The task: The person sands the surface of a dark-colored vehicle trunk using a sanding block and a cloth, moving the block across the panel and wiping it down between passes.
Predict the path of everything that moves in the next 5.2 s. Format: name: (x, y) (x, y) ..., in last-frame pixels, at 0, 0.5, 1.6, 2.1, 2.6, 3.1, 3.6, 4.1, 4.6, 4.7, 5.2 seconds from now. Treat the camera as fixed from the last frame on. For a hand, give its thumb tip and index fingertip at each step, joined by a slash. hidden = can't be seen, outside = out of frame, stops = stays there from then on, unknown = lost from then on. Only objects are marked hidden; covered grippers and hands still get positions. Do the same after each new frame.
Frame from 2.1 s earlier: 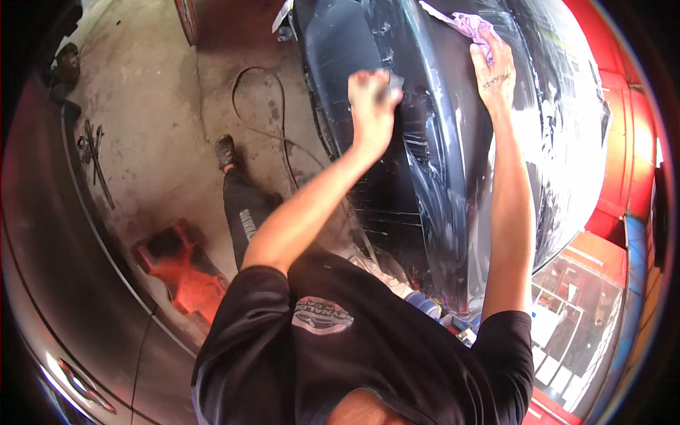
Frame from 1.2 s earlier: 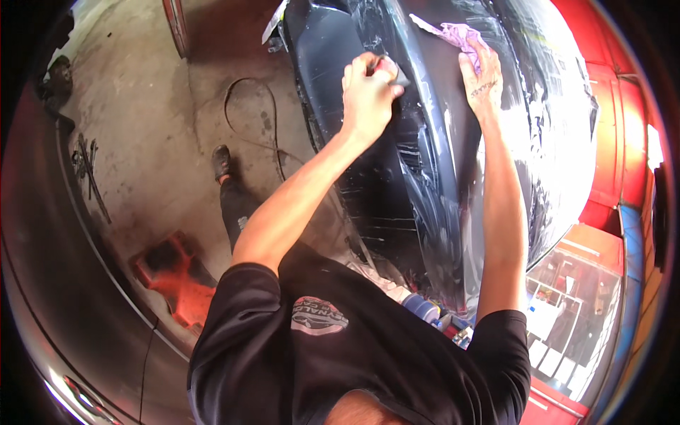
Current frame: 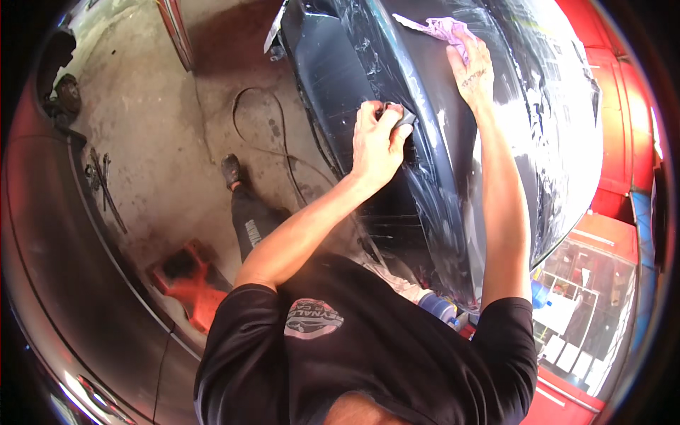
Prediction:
sanding block wrapped in gray sandpaper: (404, 118) (403, 99) (394, 78) (411, 121) (381, 91) (386, 91) (408, 139) (398, 132) (386, 105) (383, 123) (379, 110)
left hand: (405, 126)/(399, 113) (403, 106)/(398, 90) (397, 87)/(387, 72) (408, 128)/(403, 115) (384, 96)/(377, 86) (391, 97)/(379, 88) (414, 149)/(400, 136) (401, 144)/(395, 129) (388, 113)/(379, 101) (391, 128)/(381, 120) (386, 117)/(376, 109)

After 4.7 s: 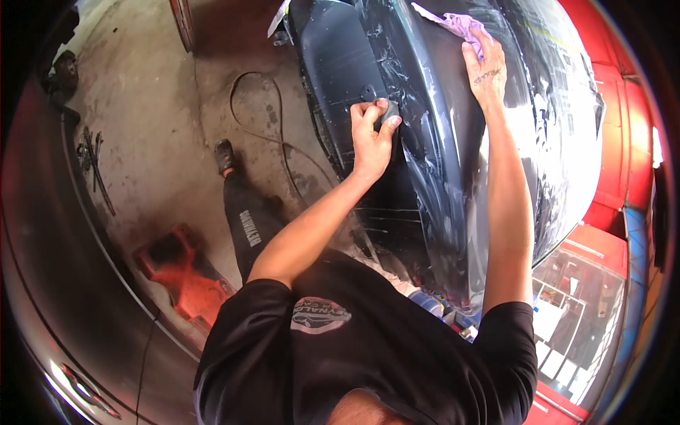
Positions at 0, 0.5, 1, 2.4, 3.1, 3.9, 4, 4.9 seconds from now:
sanding block wrapped in gray sandpaper: (389, 113) (386, 99) (390, 112) (380, 79) (385, 70) (385, 50) (367, 18) (388, 48)
left hand: (397, 118)/(387, 110) (393, 106)/(383, 98) (397, 119)/(385, 114) (379, 77)/(373, 63) (383, 67)/(376, 52) (387, 53)/(380, 43) (368, 21)/(360, 13) (392, 59)/(385, 48)

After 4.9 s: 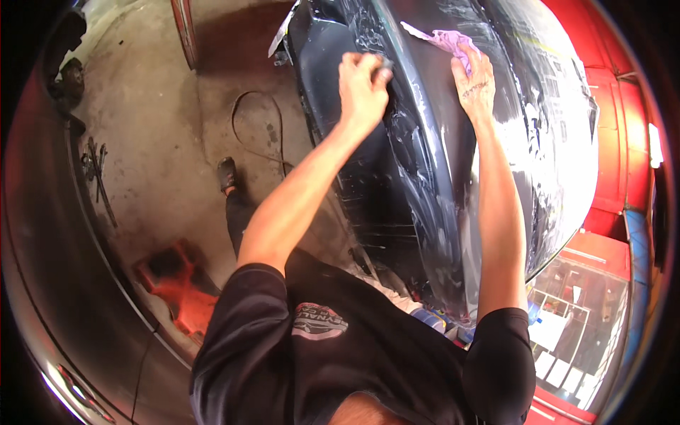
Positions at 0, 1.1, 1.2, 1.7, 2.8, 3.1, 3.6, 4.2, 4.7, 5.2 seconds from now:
sanding block wrapped in gray sandpaper: (385, 66) (395, 108) (405, 118) (394, 109) (416, 139) (390, 95) (385, 82) (384, 101) (385, 97) (389, 105)
left hand: (388, 77)/(381, 66) (401, 117)/(394, 110) (403, 123)/(396, 115) (398, 110)/(386, 108) (420, 147)/(411, 135) (397, 100)/(384, 94) (393, 86)/(379, 80) (391, 108)/(376, 92) (390, 106)/(380, 96) (393, 114)/(384, 106)
right hand: (455, 57)/(460, 43) (453, 59)/(459, 44) (453, 61)/(460, 45) (455, 60)/(461, 45) (457, 62)/(464, 46) (453, 66)/(463, 45) (451, 62)/(457, 46) (456, 66)/(464, 49) (440, 64)/(447, 40) (438, 60)/(444, 37)

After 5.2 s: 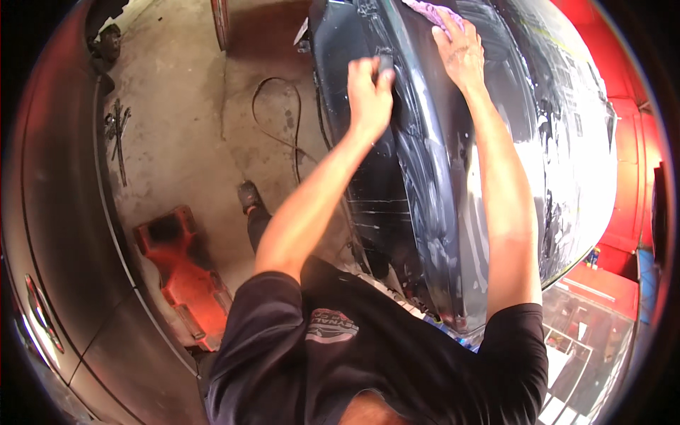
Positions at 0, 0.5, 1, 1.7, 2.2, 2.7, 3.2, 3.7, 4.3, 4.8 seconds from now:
sanding block wrapped in gray sandpaper: (384, 66) (405, 99) (412, 122) (385, 90) (394, 127) (395, 133) (390, 118) (375, 63) (408, 91) (412, 101)
left hand: (388, 74)/(379, 67) (410, 114)/(400, 100) (416, 134)/(407, 120) (390, 96)/(382, 89) (399, 131)/(389, 132) (402, 129)/(391, 134) (396, 117)/(385, 119) (379, 70)/(369, 65) (412, 96)/(398, 94) (413, 96)/(400, 102)

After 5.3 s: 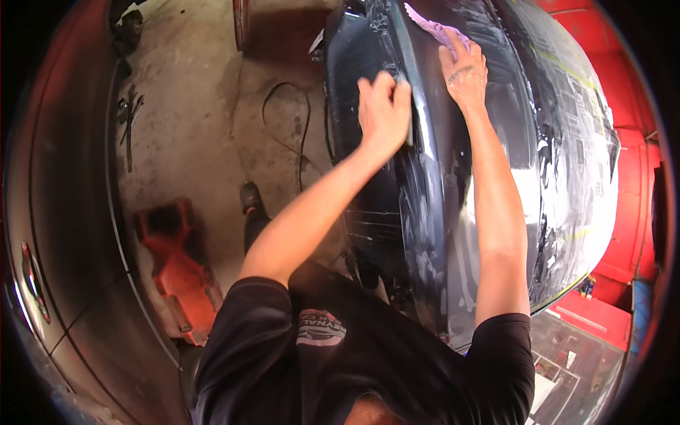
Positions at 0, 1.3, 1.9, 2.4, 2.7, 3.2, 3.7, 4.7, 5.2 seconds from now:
sanding block wrapped in gray sandpaper: (403, 89) (394, 71) (394, 59) (329, 75) (193, 182) (184, 187) (162, 166) (170, 132) (173, 133)
purple cloth: (444, 34) (456, 58) (460, 67) (456, 68) (417, 85) (396, 40) outside (396, 96) (390, 129)
left hand: (404, 81)/(391, 88) (396, 82)/(391, 68) (394, 67)/(390, 54) (333, 71)/(333, 69) (195, 175)/(191, 178) (185, 183)/(180, 183) (167, 162)/(163, 163) (174, 120)/(172, 118) (177, 117)/(174, 113)
right hand: (442, 47)/(448, 28) (451, 66)/(454, 44) (456, 68)/(460, 48) (455, 70)/(459, 56) (422, 79)/(427, 67) (382, 42)/(379, 37) outside (372, 105)/(379, 96) (371, 135)/(378, 122)

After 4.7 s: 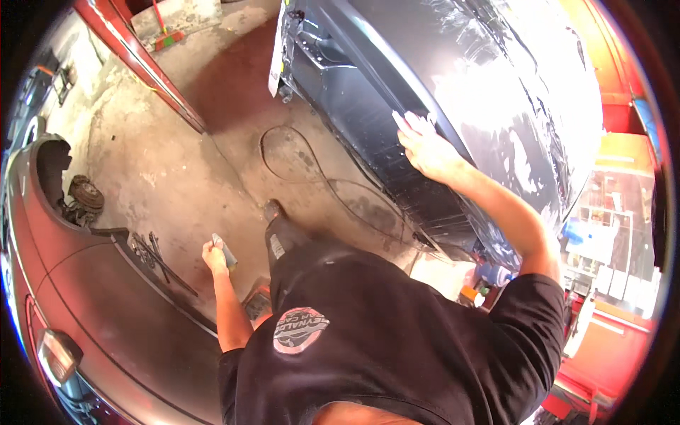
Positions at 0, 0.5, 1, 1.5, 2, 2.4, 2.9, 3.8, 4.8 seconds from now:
sanding block wrapped in gray sandpaper: (224, 251) (233, 253) (332, 201) (393, 217) (410, 227) (399, 227) (412, 233) (425, 229) (381, 170)
purple cloth: (414, 121) (441, 174) (490, 131) stops
left hand: (219, 240)/(214, 239) (225, 240)/(217, 237) (333, 189)/(315, 172) (383, 209)/(373, 183) (410, 232)/(407, 192) (395, 225)/(394, 190) (408, 241)/(405, 198) (422, 216)/(421, 199) (375, 173)/(376, 149)
right hand: (414, 156)/(412, 141) (445, 204)/(446, 193) (390, 230)/(398, 199) (400, 235)/(409, 212) (413, 246)/(413, 219) (412, 241)/(405, 216) (412, 251)/(417, 220) (445, 224)/(425, 202) (381, 205)/(383, 191)

